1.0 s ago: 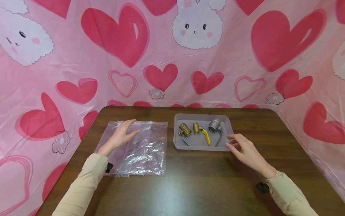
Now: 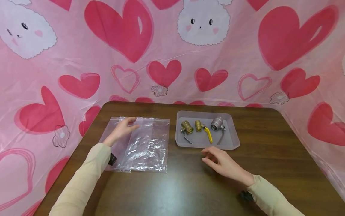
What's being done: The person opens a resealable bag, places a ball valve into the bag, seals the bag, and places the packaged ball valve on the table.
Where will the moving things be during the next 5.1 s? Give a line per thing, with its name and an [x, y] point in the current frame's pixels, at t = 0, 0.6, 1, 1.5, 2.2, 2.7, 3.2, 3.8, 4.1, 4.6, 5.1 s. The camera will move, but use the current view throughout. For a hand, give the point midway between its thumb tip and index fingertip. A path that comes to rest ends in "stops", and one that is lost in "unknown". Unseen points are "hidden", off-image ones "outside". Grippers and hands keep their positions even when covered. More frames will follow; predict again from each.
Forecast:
clear resealable plastic bag: [147, 144] [147, 144] [147, 144] [147, 144] [148, 144] [147, 144] [147, 143] [150, 145] [153, 147] [159, 149] [165, 152]
left hand: [136, 123] [136, 122] [136, 122] [134, 123] [135, 122] [136, 121] [135, 122] [140, 122] [142, 121] [145, 119] [151, 124]
right hand: [203, 158] [184, 163] [175, 161] [169, 158] [168, 158] [168, 157] [167, 157] [167, 160] [171, 162] [178, 165] [186, 169]

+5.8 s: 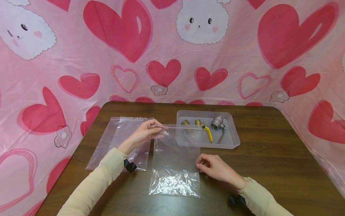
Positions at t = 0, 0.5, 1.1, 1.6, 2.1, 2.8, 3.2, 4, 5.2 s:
clear resealable plastic bag: [176, 160] [181, 166] [183, 170] [183, 172] [182, 173] [182, 175] [182, 175] stops
left hand: [162, 129] [166, 138] [172, 144] [176, 147] [176, 147] [179, 152] [180, 153] stops
right hand: [198, 168] [202, 161] [207, 154] [207, 147] [202, 149] [201, 152] [200, 155] [199, 159] [200, 155]

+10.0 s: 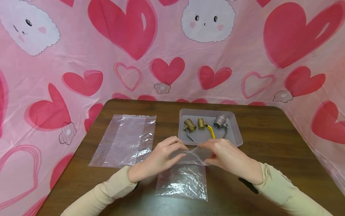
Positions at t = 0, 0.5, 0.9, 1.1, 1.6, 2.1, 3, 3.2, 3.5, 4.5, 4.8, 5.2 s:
clear resealable plastic bag: [182, 173] [185, 173] [185, 173] [185, 173] [186, 175] [187, 176] [190, 175] [191, 175] [191, 176] [193, 176] [193, 176] [195, 174]
left hand: [187, 153] [188, 157] [185, 155] [184, 154] [184, 156] [184, 161] [180, 159] [180, 160] [181, 157] [182, 158] [184, 159] [186, 158]
right hand: [202, 157] [206, 157] [208, 155] [207, 156] [206, 158] [208, 156] stops

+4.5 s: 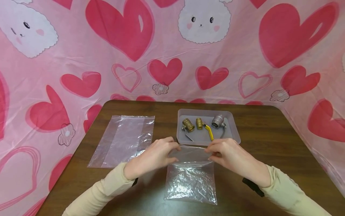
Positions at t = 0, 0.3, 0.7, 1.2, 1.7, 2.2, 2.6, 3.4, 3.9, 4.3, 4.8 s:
right hand: [208, 158] [208, 157] [208, 155] [216, 139] [225, 125] [225, 124] [225, 124] [225, 126] stops

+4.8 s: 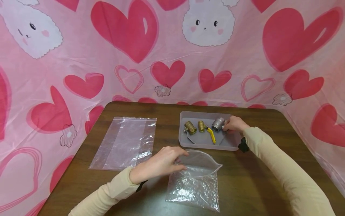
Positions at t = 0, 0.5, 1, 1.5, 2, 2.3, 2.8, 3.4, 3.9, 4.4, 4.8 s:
clear resealable plastic bag: [194, 180] [194, 179] [194, 179] [194, 179] [194, 178] [195, 178] [195, 177] [196, 177] [195, 178] [197, 180] [201, 179]
silver ball valve: [219, 125] [218, 125] [218, 124] [221, 122] [224, 115] [225, 112] [222, 113] [212, 125] [203, 139] [199, 151] [197, 152]
left hand: [187, 163] [188, 163] [189, 162] [189, 162] [189, 161] [190, 160] [190, 159] [190, 159] stops
right hand: [226, 131] [224, 130] [224, 128] [227, 126] [230, 121] [232, 118] [229, 121] [221, 132] [214, 145] [209, 153] [207, 153]

